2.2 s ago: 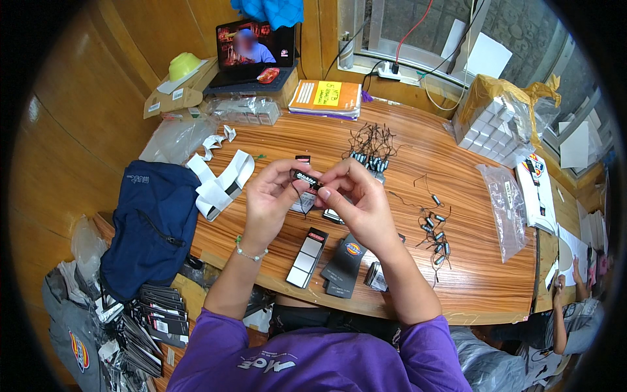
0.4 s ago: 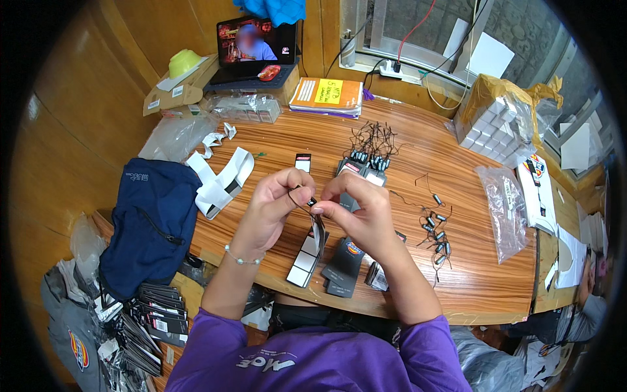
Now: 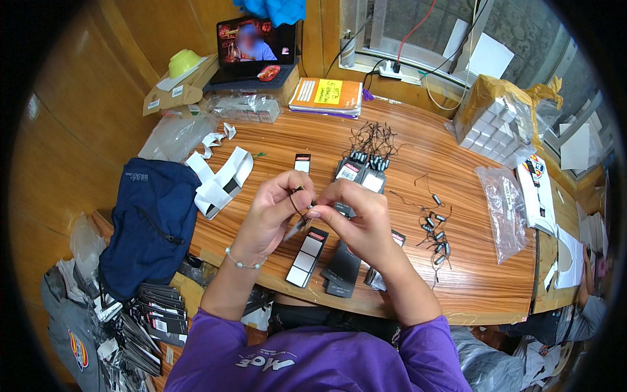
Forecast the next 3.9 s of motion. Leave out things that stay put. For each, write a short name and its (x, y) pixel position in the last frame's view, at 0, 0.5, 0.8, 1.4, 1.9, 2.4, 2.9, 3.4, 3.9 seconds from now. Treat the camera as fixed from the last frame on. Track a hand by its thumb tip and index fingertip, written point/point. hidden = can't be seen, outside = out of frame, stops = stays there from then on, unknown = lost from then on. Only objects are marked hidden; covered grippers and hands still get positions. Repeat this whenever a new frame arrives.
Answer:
hang tag bundle with black cord: (299, 225) (323, 224) (340, 202) (334, 210) (330, 210) (339, 218) (339, 216) (343, 237) (323, 232)
left hand: (309, 195)/(299, 201) (316, 187)/(309, 179) (348, 215)/(340, 181) (332, 192)/(326, 165) (322, 179)/(324, 171) (332, 197)/(334, 194) (332, 196)/(333, 186) (340, 215)/(339, 206) (332, 223)/(318, 217)
right hand: (311, 212)/(323, 204) (312, 199)/(320, 193) (340, 175)/(343, 174) (358, 166)/(359, 152) (334, 189)/(340, 180) (341, 177)/(344, 171) (395, 143)/(392, 133) (433, 140)/(432, 131) (431, 139)/(431, 131)

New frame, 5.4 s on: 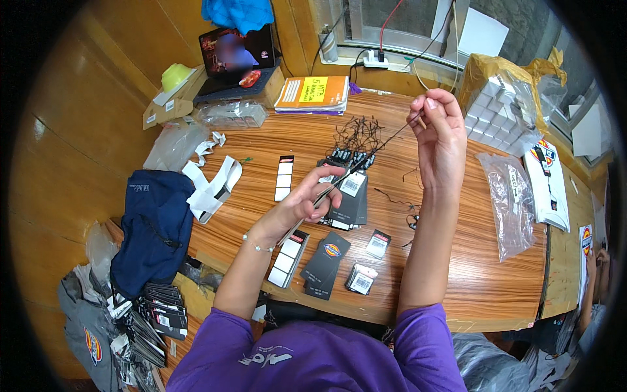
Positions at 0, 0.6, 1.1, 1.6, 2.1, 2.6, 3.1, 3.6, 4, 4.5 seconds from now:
hang tag bundle with black cord: (312, 208) (337, 223) (319, 222) (322, 190) stops
black Dickies hang tag: (325, 259) (325, 259) (325, 259) (325, 259) (325, 259) (325, 259) (326, 266) (318, 263) (308, 256) (307, 258)
small barcode tag: (362, 279) (362, 279) (362, 279) (362, 279) (362, 279) (362, 279) (362, 279) (355, 278) (343, 278) (355, 254)
left hand: (312, 201)/(343, 173) (339, 189)/(339, 157) (319, 203)/(326, 178) (326, 178)/(327, 161) (303, 243)/(310, 205) (294, 257)/(303, 224) (290, 236)/(291, 218) (326, 250)/(327, 228) (318, 247)/(318, 224) (323, 251)/(326, 225)
right hand: (432, 101)/(430, 93) (452, 104)/(450, 94) (439, 98)/(439, 87) (377, 87)/(377, 86) (365, 104)/(369, 96) (340, 255)/(353, 236) (346, 251)/(349, 243) (367, 279)/(378, 267) (385, 250)/(398, 233) (379, 247)/(387, 235)

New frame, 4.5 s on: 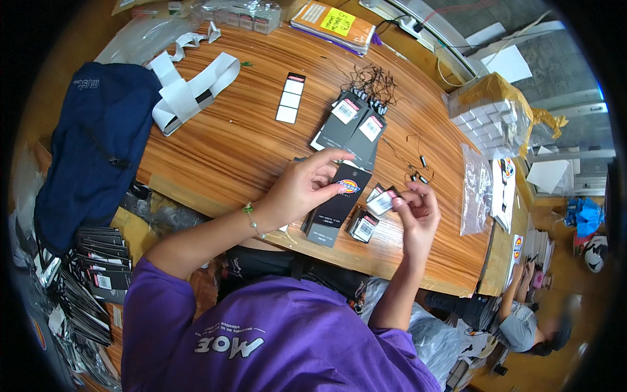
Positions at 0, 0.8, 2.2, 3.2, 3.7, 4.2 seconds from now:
black Dickies hang tag: (341, 197) (369, 169) (336, 134) (343, 113) (347, 112) (350, 115)
small barcode tag: (383, 201) (383, 162) (341, 124) (350, 102) stops
black cord with plastic seal: hidden (425, 187) (476, 132) hidden hidden hidden
left hand: (343, 191)/(350, 163) (369, 163)/(385, 136) (328, 121)/(331, 105) (333, 108)/(344, 79) (336, 113)/(347, 89) (336, 119)/(348, 94)
right hand: (394, 198)/(404, 187) (443, 173)/(442, 173) (488, 140)/(486, 124) (359, 109)/(370, 98) (358, 107)/(368, 99) (357, 105)/(365, 100)

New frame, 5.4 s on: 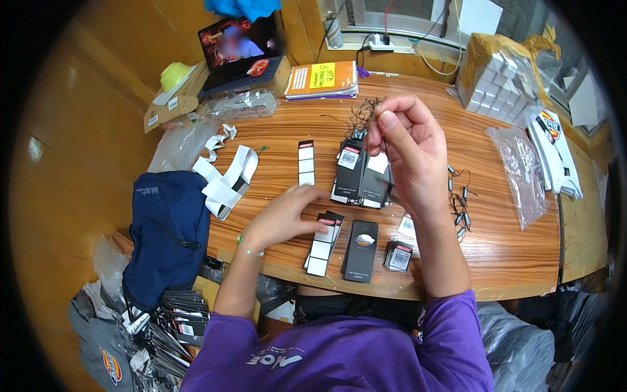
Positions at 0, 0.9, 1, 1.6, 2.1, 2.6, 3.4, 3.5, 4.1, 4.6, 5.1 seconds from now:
black Dickies hang tag: hidden (327, 213) (325, 191) (327, 198) (316, 205) (341, 183) (323, 181) (315, 190) (329, 189) (325, 200) (321, 212)
white label strip with red and black top: (321, 245) (311, 156) (313, 156) (313, 165) (277, 155) (318, 166) hidden hidden hidden hidden hidden
black cord with plastic seal: (386, 152) hidden hidden hidden hidden (322, 160) (312, 168) (308, 166) (314, 168) (316, 176) (314, 190)
left hand: (327, 228)/(326, 195) (308, 166)/(298, 152) (310, 168)/(303, 152) (310, 173)/(310, 160) (303, 176)/(312, 168) (313, 175)/(309, 159) (315, 173)/(311, 160) (313, 172)/(305, 158) (308, 167)/(307, 165) (309, 171)/(311, 177) (310, 186)/(312, 193)
right hand: (385, 112)/(378, 110) (324, 163)/(328, 143) (324, 161)/(328, 142) (323, 160)/(326, 147) (331, 138)/(327, 144) (381, 106)/(375, 113) (339, 143)/(331, 141) (329, 160)/(320, 153) (327, 164)/(327, 147) (322, 172)/(324, 157) (315, 192)/(317, 179)

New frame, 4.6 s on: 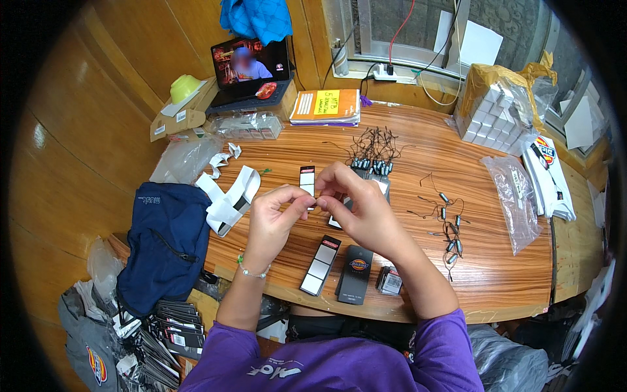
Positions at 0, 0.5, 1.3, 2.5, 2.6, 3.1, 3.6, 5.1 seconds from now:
black Dickies hang tag: (323, 226) (319, 237) (324, 206) (374, 198) (372, 198) (351, 196) (345, 197) (345, 197)
black cord with plastic seal: (315, 203) (313, 216) (331, 157) (396, 155) (395, 155) hidden hidden hidden
left hand: (309, 198)/(311, 203) (309, 212)/(311, 219) (330, 204)/(327, 178) (366, 186)/(370, 170) (366, 187)/(370, 171) (349, 187)/(345, 162) (325, 222)/(322, 203) (337, 259)/(338, 225)
right hand: (321, 200)/(324, 186) (314, 218)/(316, 206) (333, 168)/(308, 166) (439, 117)/(429, 119) (437, 117)/(426, 119) (393, 128)/(386, 125) (398, 144)/(399, 115) (394, 231)/(401, 222)

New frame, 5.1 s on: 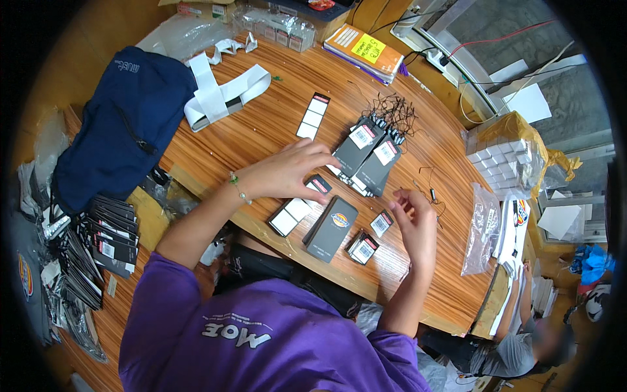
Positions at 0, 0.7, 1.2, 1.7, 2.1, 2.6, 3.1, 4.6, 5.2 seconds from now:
black Dickies hang tag: (332, 228) (332, 234) (335, 213) (351, 218) (353, 211) (370, 211) (359, 210) (335, 135) (339, 152)
small barcode tag: (381, 222) (381, 222) (393, 224) (358, 211) (357, 202) (374, 209) (362, 209) (337, 131) (343, 142)
black cord with plastic seal: hidden hidden hidden hidden (429, 207) (436, 221) (398, 234) (385, 127) (365, 127)
left hand: (321, 205)/(336, 170) (343, 233)/(356, 206) (351, 203)/(358, 192) (357, 208)/(362, 197) (358, 196)/(365, 186) (372, 206)/(381, 200) (363, 205)/(373, 199) (335, 125)/(340, 110) (344, 140)/(350, 131)
right hand: (389, 204)/(398, 198) (380, 233)/(397, 222) (395, 226)/(404, 221) (405, 208)/(413, 199) (429, 206)/(432, 206) (455, 199)/(458, 200) (385, 180)/(390, 172) (383, 141)/(388, 126) (358, 144)/(371, 130)

